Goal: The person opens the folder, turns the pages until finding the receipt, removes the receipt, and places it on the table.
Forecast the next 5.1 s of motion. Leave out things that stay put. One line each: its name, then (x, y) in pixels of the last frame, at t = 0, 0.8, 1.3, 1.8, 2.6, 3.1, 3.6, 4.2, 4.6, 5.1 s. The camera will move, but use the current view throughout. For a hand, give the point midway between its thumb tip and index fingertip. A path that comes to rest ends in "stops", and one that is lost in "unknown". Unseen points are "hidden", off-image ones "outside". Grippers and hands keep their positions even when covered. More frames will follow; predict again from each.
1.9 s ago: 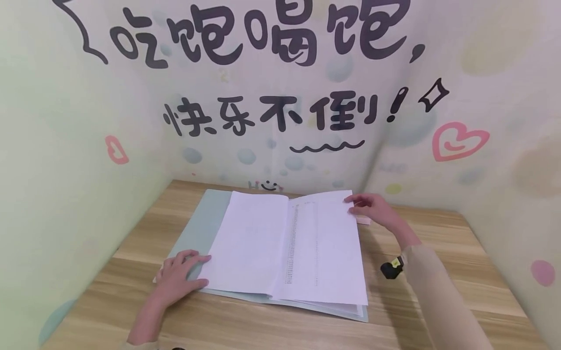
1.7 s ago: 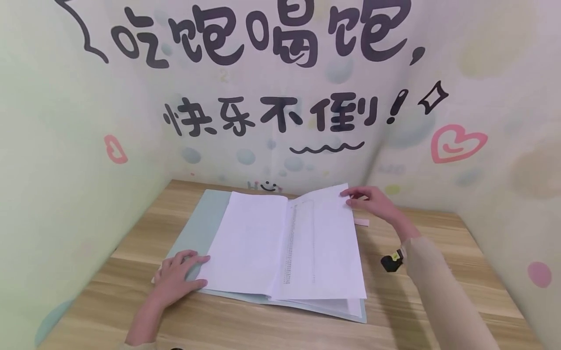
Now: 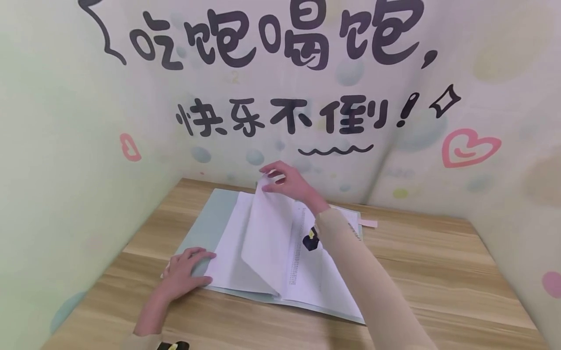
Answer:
white page with a printed chart: (267, 236) (247, 245) (249, 246) (250, 247) (250, 246) (249, 246) (255, 242) stops
right hand: (261, 179) (243, 206) (241, 215) (240, 218) (241, 225) (241, 225) (243, 218) (269, 200) (296, 194) (331, 195)

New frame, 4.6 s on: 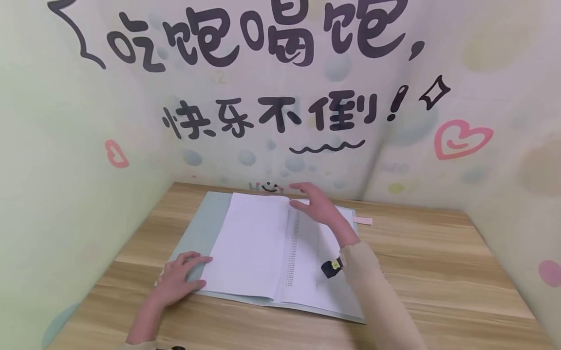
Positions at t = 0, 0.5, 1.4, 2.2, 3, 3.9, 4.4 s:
right hand: (288, 194) (323, 193) (350, 218) (348, 226) (348, 225) (349, 218) (348, 209)

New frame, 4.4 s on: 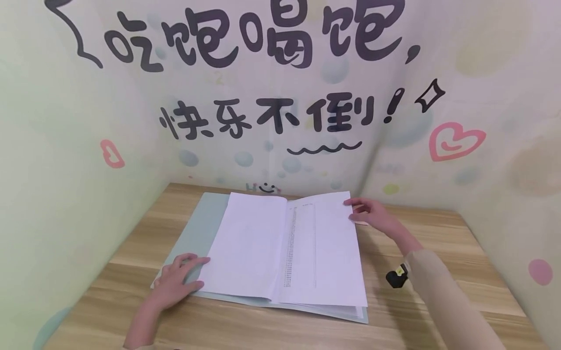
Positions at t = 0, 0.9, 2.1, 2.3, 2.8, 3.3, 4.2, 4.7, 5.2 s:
white page with a printed chart: (322, 249) (308, 237) (252, 240) (242, 242) (239, 247) stops
right hand: (345, 210) (315, 179) (242, 183) (235, 191) (231, 208) (228, 213) (226, 227) stops

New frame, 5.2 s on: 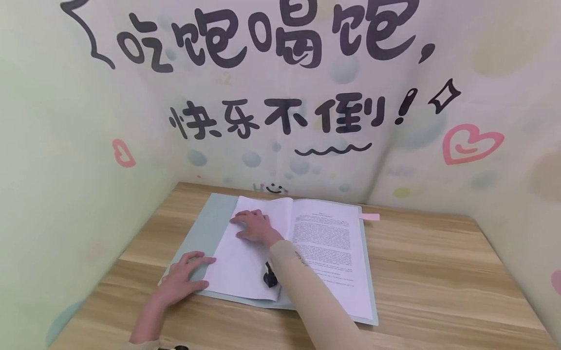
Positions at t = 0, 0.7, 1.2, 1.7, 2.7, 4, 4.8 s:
right hand: (233, 227) (252, 201) (290, 193) (325, 208) (352, 226) stops

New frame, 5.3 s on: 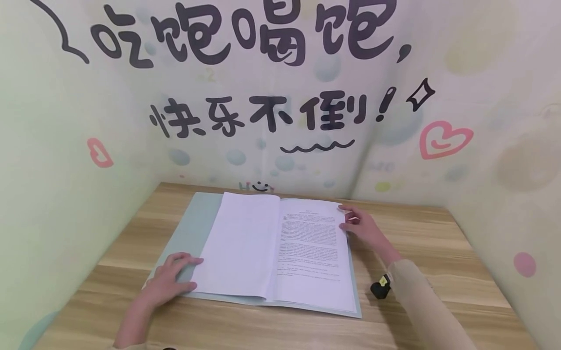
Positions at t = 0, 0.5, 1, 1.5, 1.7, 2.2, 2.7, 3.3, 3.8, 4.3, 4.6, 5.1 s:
white page with text paragraphs: (312, 251) (314, 246) (313, 243) (306, 238) (298, 236) (277, 233) (251, 237) (235, 244) stops
right hand: (339, 216) (337, 209) (335, 201) (318, 181) (309, 174) (278, 172) (243, 180) (227, 199) (227, 214) (224, 220) (224, 225) (224, 227)

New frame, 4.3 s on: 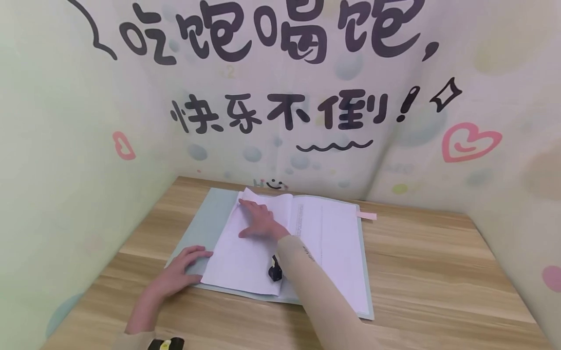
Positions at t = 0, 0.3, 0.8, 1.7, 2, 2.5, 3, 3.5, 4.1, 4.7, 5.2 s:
right hand: (238, 216) (238, 221) (238, 223) (238, 223) (238, 223) (238, 224) (243, 215) (278, 203) (336, 210) (352, 222) (353, 226)

